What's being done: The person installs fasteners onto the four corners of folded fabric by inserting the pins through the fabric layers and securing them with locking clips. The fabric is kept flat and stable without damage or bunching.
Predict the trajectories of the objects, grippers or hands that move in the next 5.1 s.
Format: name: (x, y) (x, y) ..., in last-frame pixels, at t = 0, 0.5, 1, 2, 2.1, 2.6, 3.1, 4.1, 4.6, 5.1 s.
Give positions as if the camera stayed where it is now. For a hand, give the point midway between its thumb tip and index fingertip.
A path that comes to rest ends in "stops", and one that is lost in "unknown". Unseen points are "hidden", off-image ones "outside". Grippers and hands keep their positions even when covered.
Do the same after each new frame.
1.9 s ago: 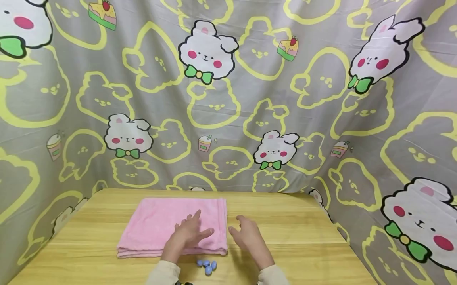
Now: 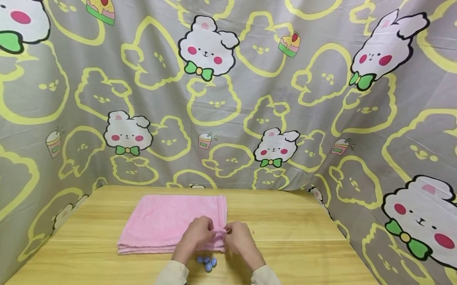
small clear fastener pin: hidden hidden hidden hidden hidden (244, 239) (246, 238) (245, 231) (244, 229) (232, 231)
left hand: (213, 236) (221, 235) (217, 230) (215, 228) stops
right hand: (224, 237) (224, 236) (239, 227) (248, 242) (248, 242) (253, 240) (250, 240) (244, 231) (243, 230) (231, 233)

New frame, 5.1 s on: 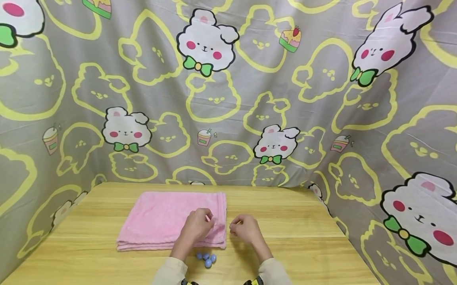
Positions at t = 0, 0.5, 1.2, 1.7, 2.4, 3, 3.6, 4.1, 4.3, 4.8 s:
small clear fastener pin: (231, 228) (222, 234) hidden hidden hidden hidden hidden hidden hidden hidden
left hand: (213, 223) (212, 224) (214, 224) (215, 228) (216, 226) (218, 235) (216, 237) (218, 236) (217, 236) (210, 234)
right hand: (231, 230) (222, 236) stops

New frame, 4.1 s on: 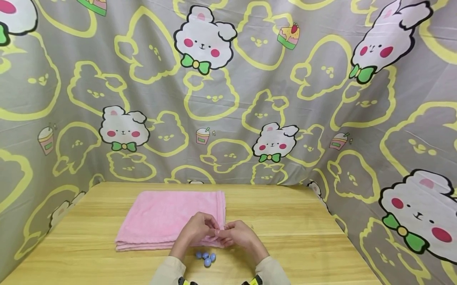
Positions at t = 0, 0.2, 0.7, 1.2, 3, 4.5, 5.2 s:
blue fastener cap: (199, 256) (199, 256) (199, 256) (199, 256) hidden (211, 225) (214, 227)
left hand: (217, 235) (217, 235) (209, 233) (193, 254) (195, 256) (212, 228) (214, 231)

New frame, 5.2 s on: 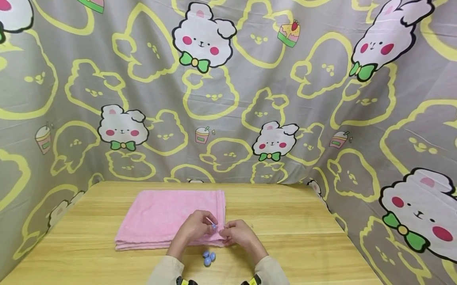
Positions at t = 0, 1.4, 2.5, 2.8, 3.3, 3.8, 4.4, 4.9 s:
left hand: (213, 230) (214, 230) (216, 229) (215, 230) (216, 232) (217, 232) (216, 240) (210, 231)

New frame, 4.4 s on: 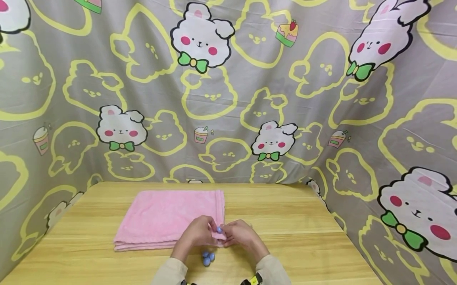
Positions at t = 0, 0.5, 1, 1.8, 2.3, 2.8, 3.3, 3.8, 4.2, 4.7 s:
left hand: (215, 240) (209, 231) (185, 209) (169, 218) (192, 213) (211, 242) (210, 242) (211, 236) (215, 232) (214, 229)

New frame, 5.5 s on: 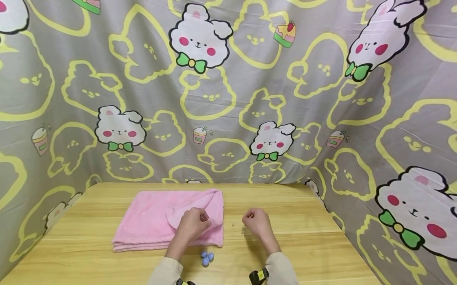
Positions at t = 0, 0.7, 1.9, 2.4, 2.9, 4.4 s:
small clear fastener pin: (243, 233) (240, 235) (235, 229) (226, 232) hidden hidden
right hand: (244, 222) (243, 236) (234, 230) (225, 233) (216, 239) (217, 241)

